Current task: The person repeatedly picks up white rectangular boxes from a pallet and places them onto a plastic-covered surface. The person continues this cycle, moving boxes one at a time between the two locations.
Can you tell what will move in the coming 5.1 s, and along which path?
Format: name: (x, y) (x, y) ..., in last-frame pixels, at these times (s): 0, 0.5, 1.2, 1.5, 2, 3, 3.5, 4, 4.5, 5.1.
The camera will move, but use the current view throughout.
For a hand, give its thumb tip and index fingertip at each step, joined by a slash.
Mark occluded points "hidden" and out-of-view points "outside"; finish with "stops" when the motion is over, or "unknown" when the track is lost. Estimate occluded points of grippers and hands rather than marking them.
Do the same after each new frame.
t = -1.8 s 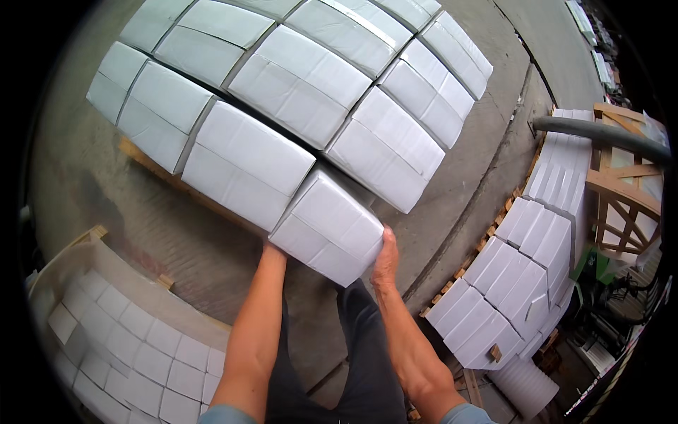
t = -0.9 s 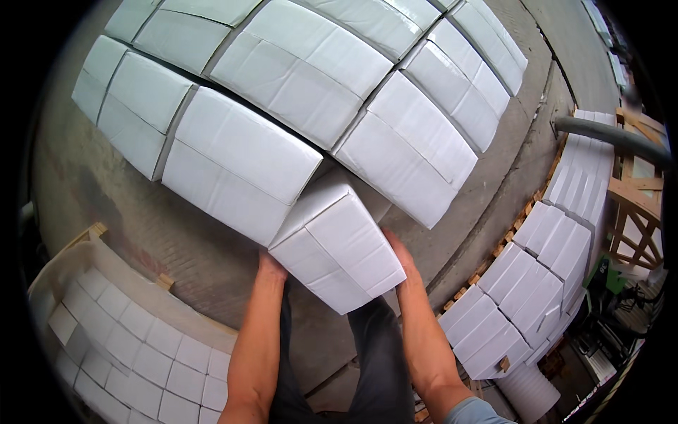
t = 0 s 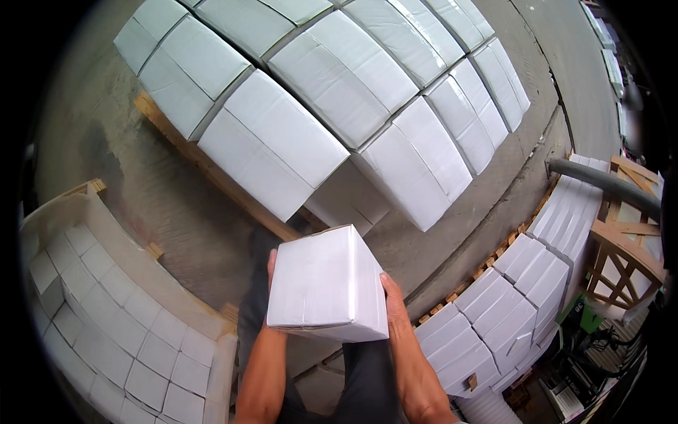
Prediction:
white cardboard box: (326, 284) (276, 397) (116, 404) (76, 367) (68, 343) (63, 309) stops
left hand: (273, 254)/(302, 249) (214, 377)/(239, 371) (115, 394)/(113, 380) (94, 381)/(87, 363) (88, 360)/(80, 346) (74, 333)/(78, 322) (70, 329)/(77, 325) (74, 331)/(83, 325) (139, 357)/(152, 356) (118, 351)/(127, 351)
right hand: (382, 274)/(369, 272) (325, 361)/(316, 355) (97, 353)/(113, 363) (57, 304)/(71, 317) (51, 285)/(63, 293) (57, 275)/(63, 277) (59, 277)/(63, 279) (62, 268)/(70, 264) (84, 216)/(96, 216) (148, 282)/(167, 290)

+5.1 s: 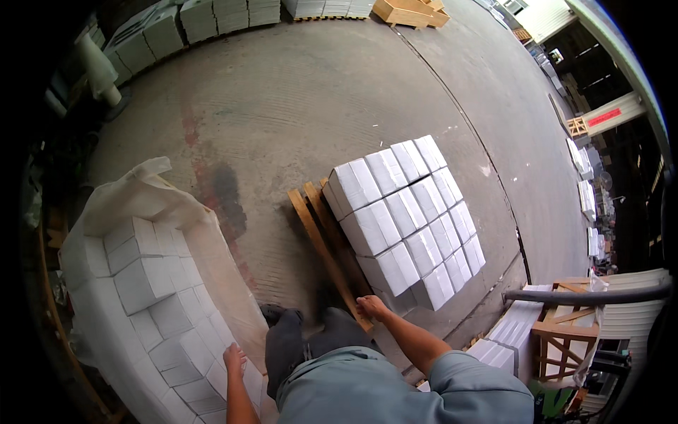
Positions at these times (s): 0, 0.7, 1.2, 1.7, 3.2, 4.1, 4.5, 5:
white cardboard box: (390, 270) (390, 270) (390, 270) (392, 270) (371, 284) (351, 323) (313, 323) (245, 309)
left hand: (235, 344)/(240, 348) (285, 298)/(284, 302) (317, 291)/(313, 295) (350, 272)/(347, 280) (348, 262)/(354, 265) (310, 311)/(314, 321) (276, 324)/(288, 330) (212, 325)/(229, 328)
right hand: (358, 300)/(357, 306) (385, 345)/(380, 348) (399, 333)/(391, 335) (413, 278)/(412, 283) (392, 288)/(385, 292) (378, 304)/(367, 305) (336, 290)/(332, 296) (267, 263)/(264, 276)

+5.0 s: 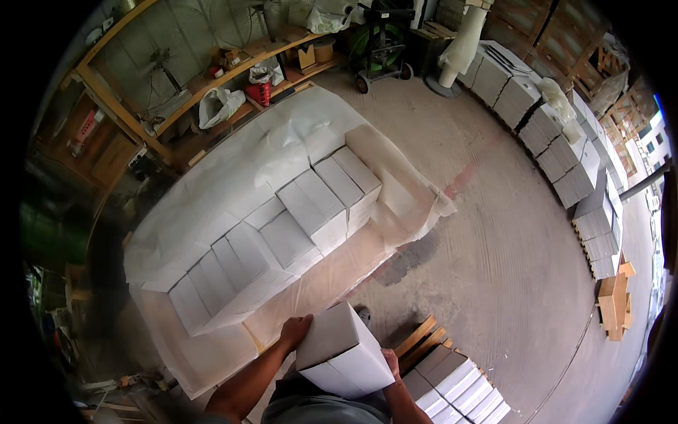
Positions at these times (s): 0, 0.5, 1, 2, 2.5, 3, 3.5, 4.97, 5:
white cardboard box: (342, 352) (320, 300) (290, 261) (283, 237) (283, 241) (275, 236) stops
left hand: (311, 316)/(310, 327) (278, 271)/(280, 282) (257, 234)/(258, 245) (285, 259)/(274, 240) (280, 265)/(272, 238) (275, 264)/(270, 236) (272, 257)/(268, 233) (409, 371)/(397, 368) (411, 370)/(399, 369)
right hand: (385, 351)/(371, 350) (359, 296)/(348, 296) (327, 266)/(316, 265) (315, 253)/(310, 251) (311, 258)/(305, 256) (375, 318)/(369, 323) (361, 393)/(355, 394) outside/(403, 423) outside/(405, 422)

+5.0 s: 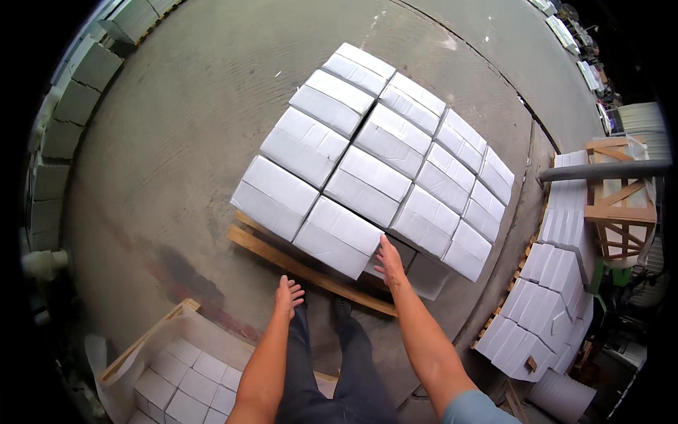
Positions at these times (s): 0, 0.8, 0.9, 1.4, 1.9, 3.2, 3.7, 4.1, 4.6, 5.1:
white cardboard box: (338, 237) (332, 249) (332, 250) (324, 263) (323, 334) outside outside outside outside outside
translucent plastic sheet: (175, 371) (175, 371) (175, 371) (175, 371) (175, 371) (175, 371) (175, 371) (230, 412) (215, 415) (214, 423)
left hand: (283, 277)/(293, 282) (296, 251)/(305, 247) (294, 251)/(301, 248) (294, 248)/(303, 247) (287, 330)/(298, 321) outside/(157, 423) outside outside outside outside
right hand: (383, 237)/(381, 243) (368, 251)/(374, 244) (365, 260)/(374, 251) (363, 256)/(366, 250) (363, 305)/(362, 295) (131, 373)/(136, 379) (134, 382)/(140, 385) (134, 383)/(142, 389) (135, 388)/(142, 393) (144, 384)/(148, 386)

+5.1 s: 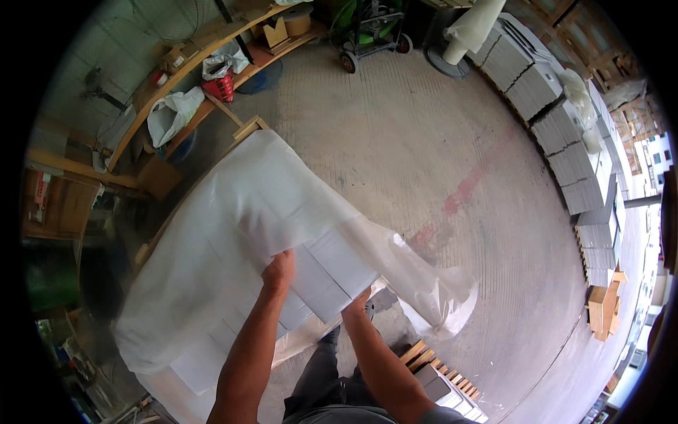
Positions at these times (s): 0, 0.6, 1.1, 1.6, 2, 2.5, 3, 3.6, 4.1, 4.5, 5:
white cardboard box: (436, 383) (436, 383) (436, 383) (436, 383) (436, 383) (427, 389) (425, 391) (421, 389) (397, 398) (369, 413) (335, 368)
left hand: (281, 234)/(266, 219) (282, 206)/(275, 205) (302, 264)/(287, 250) (329, 351)/(321, 349) (406, 361)/(399, 356) (438, 373)/(427, 370) (445, 377)/(438, 378) (430, 371)/(424, 373) (398, 378)/(396, 379) (348, 402)/(351, 400) (287, 360)/(296, 359)
right hand: (365, 273)/(355, 264) (393, 397)/(387, 400) outside outside outside (431, 420)/(421, 414) (435, 416)/(426, 409) (436, 410)/(432, 406) (416, 415)/(413, 410) (401, 423)/(396, 420) (382, 377)/(370, 371)

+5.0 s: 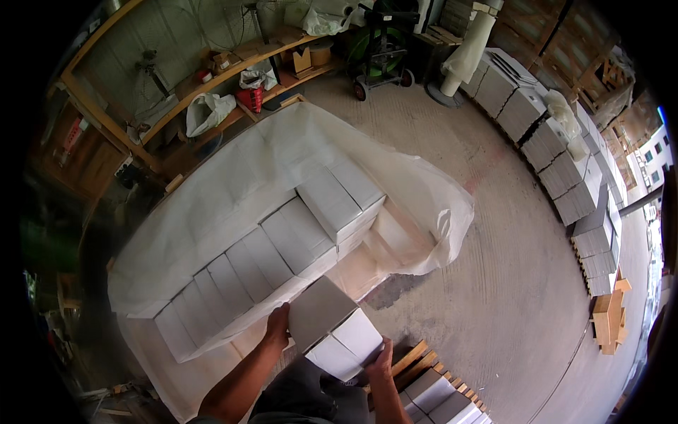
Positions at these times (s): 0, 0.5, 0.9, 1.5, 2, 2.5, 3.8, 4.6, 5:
white cardboard box: (334, 329) (287, 236) (289, 236) (291, 233) (286, 227) (297, 234) stops
left hand: (286, 306)/(294, 310) (259, 240)/(260, 242) (264, 226)/(257, 226) (260, 219)/(263, 232) (257, 213)/(260, 223) (251, 223)/(256, 228) (298, 372)/(293, 367) outside outside
right hand: (383, 338)/(370, 333) (334, 256)/(335, 250) (317, 249)/(318, 253) (303, 237)/(311, 242) (310, 241)/(313, 247) (380, 392)/(374, 395) outside outside outside

